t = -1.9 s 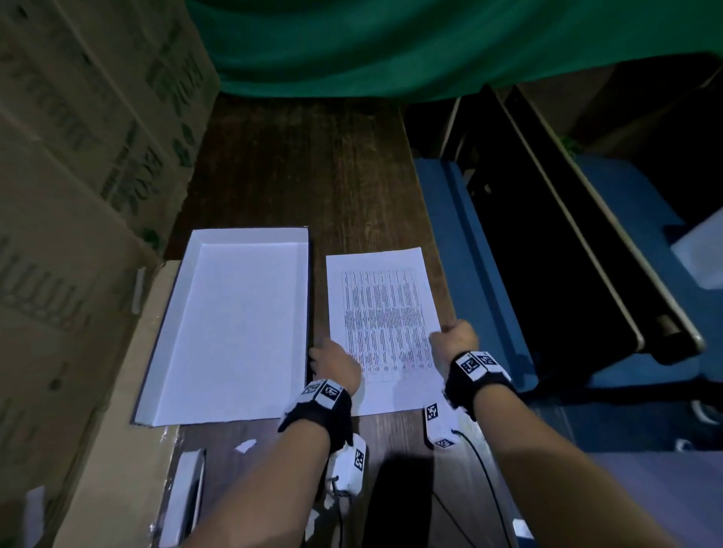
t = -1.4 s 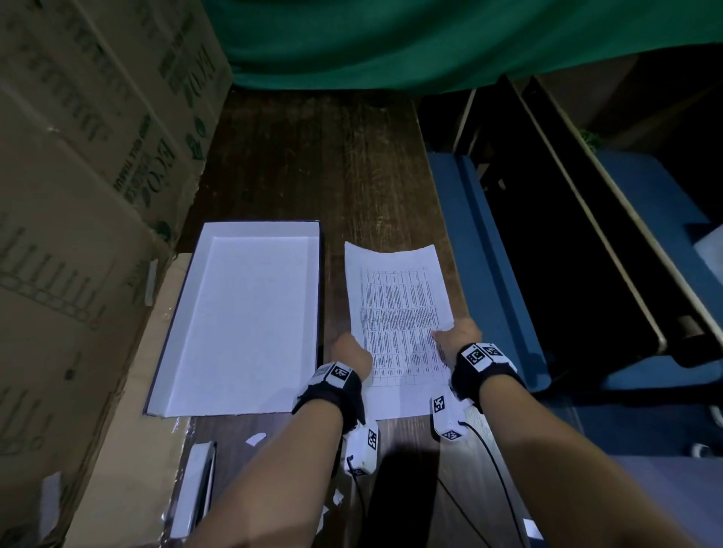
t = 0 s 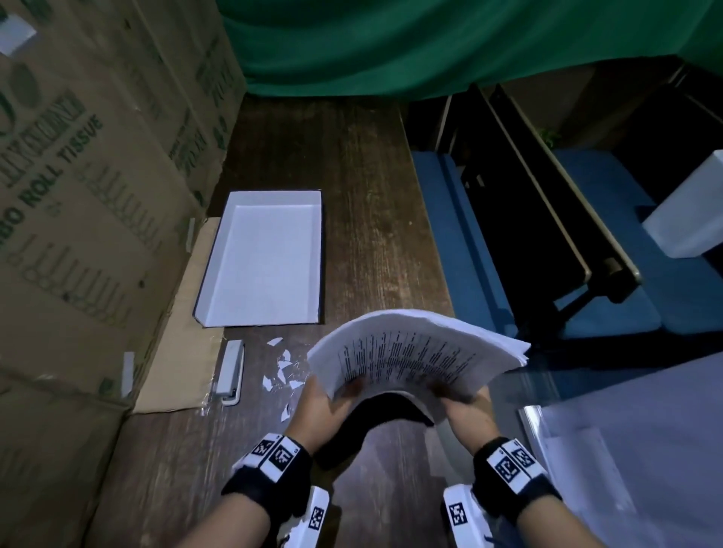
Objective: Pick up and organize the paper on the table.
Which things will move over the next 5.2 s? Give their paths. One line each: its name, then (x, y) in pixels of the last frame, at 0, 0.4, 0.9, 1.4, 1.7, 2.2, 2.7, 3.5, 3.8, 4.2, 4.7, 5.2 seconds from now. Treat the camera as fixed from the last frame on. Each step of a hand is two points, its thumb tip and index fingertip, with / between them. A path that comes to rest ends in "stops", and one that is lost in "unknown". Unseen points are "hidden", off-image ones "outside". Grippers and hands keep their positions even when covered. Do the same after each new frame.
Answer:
stack of printed paper sheets: (409, 356) (404, 353) (363, 303) (404, 353) (419, 349) (418, 370) (416, 373) (413, 380) (408, 373) (399, 369) (406, 377) (434, 350)
left hand: (366, 380)/(362, 370) (367, 381)/(367, 371) (354, 332)/(335, 345) (291, 329)/(301, 316) (332, 349)/(345, 334) (341, 383)/(351, 357) (342, 384)/(360, 377) (334, 350)/(361, 338) (389, 327)/(424, 317) (342, 293)/(339, 250) (357, 306)/(364, 272) (381, 326)/(401, 319)
right hand: (431, 390)/(445, 374) (424, 386)/(423, 378) (443, 345)/(431, 330) (478, 342)/(472, 337) (483, 355)/(479, 350) (476, 391)/(481, 383) (494, 380)/(484, 363) (499, 360)/(489, 339) (413, 359)/(407, 311) (441, 320)/(431, 323) (452, 331)/(440, 319) (467, 347)/(466, 328)

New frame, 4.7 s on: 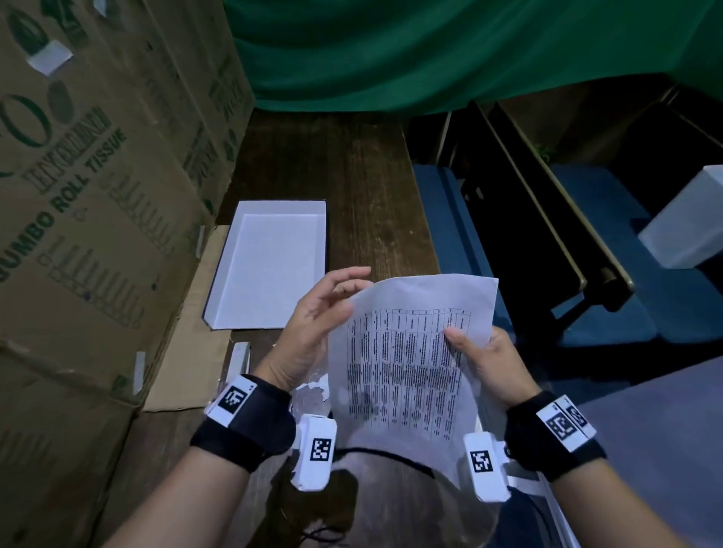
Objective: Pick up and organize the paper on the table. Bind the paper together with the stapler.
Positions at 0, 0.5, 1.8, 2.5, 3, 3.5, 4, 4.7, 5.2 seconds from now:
stack of printed paper sheets: (407, 371) (433, 347) (427, 348) (370, 369) (217, 468) (196, 501) (224, 472) (385, 420) (389, 418)
white stapler: (238, 363) (238, 363) (238, 363) (238, 363) (238, 363) (225, 364) (282, 286) (371, 274) (365, 269)
left hand: (363, 301)/(369, 272) (384, 323)/(402, 316) (393, 323)/(393, 321) (323, 312)/(327, 298) (139, 432)/(150, 421) (137, 462)/(143, 454) (167, 425)/(172, 430) (345, 343)/(340, 357) (351, 339)/(343, 355)
right hand: (450, 331)/(439, 319) (464, 346)/(463, 328) (461, 340)/(461, 332) (407, 312)/(404, 297) (225, 382)/(227, 383) (212, 364)/(233, 367) (275, 285)/(275, 279) (352, 254)/(359, 258) (349, 243)/(349, 266)

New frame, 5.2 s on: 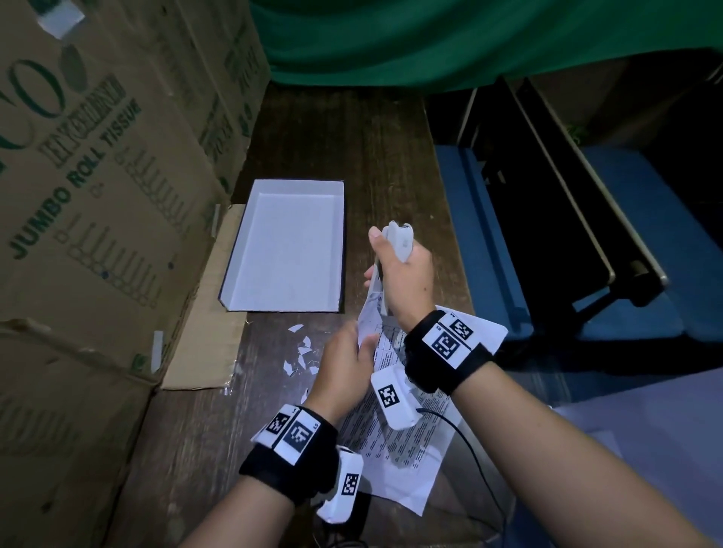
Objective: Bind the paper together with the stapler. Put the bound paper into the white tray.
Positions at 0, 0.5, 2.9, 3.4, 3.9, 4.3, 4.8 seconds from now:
stack of printed paper sheets: (412, 412) (414, 419) (384, 384) (303, 243) (288, 235) (292, 246) (292, 246)
white stapler: (392, 258) (389, 262) (400, 299) stops
left hand: (374, 329)/(366, 346) (371, 337)/(374, 341) (318, 415)/(325, 404) (247, 243)/(254, 238) (229, 266)/(237, 252) (239, 276)/(246, 270) (246, 296)/(250, 287)
right hand: (376, 229)/(376, 253) (372, 238)/(373, 264) (419, 409)/(414, 401) (345, 281)/(340, 273) (315, 255)/(329, 251) (318, 265)/(325, 258) (385, 320)/(395, 308)

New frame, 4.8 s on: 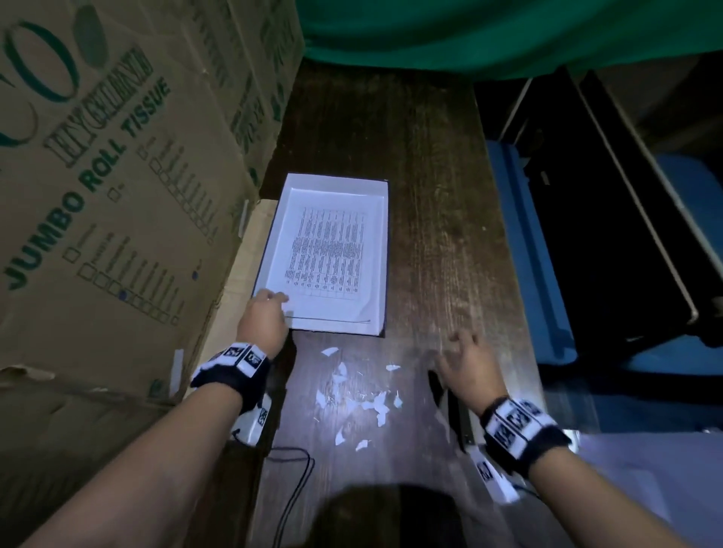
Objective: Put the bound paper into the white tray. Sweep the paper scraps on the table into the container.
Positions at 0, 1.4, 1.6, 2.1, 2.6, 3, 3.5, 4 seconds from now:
bunch of white paper scraps: (356, 398) (394, 396) (429, 407) (438, 413) (448, 399) (493, 396) (486, 406) (487, 407)
white plastic container: hidden hidden hidden hidden (546, 422) (546, 422) (493, 421) (502, 420)
left hand: (279, 314)/(283, 303) (418, 413)/(379, 361) (465, 424)/(429, 373) (372, 436)/(324, 427) (487, 419)/(437, 376) (538, 424)/(489, 372) (525, 444)/(483, 378) (527, 445)/(484, 371)
right hand: (440, 359)/(450, 343) (576, 410)/(582, 389) (590, 429)/(594, 408) (584, 444)/(581, 420) (556, 440)/(547, 406) (560, 436)/(558, 413) (507, 437)/(514, 437) (527, 438)/(522, 437)

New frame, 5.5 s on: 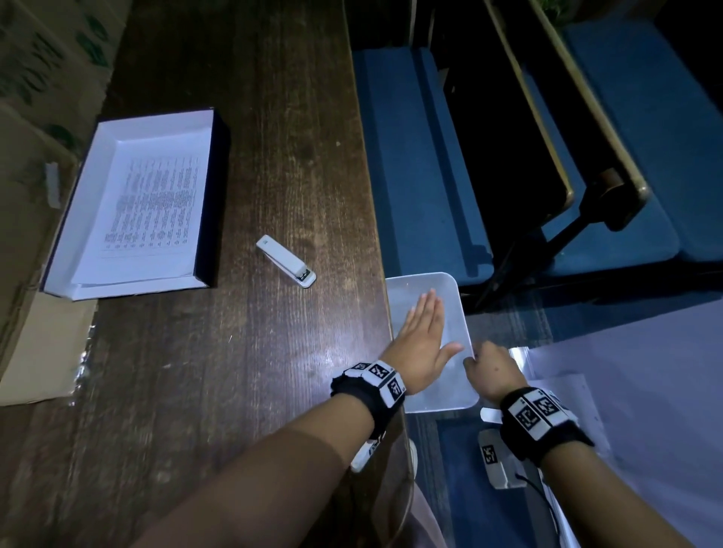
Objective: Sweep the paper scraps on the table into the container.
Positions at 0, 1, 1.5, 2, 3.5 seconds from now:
white plastic container: (427, 341) (424, 345) (423, 341) (425, 339) (408, 351)
left hand: (462, 341)/(435, 300) (356, 379)/(310, 343) (445, 367)/(416, 325) (426, 352)/(391, 323) (313, 363)/(300, 315)
right hand: (472, 359)/(468, 369) (469, 363)/(463, 368) (465, 359)/(458, 363) (469, 361)/(466, 371) (434, 368)/(434, 367)

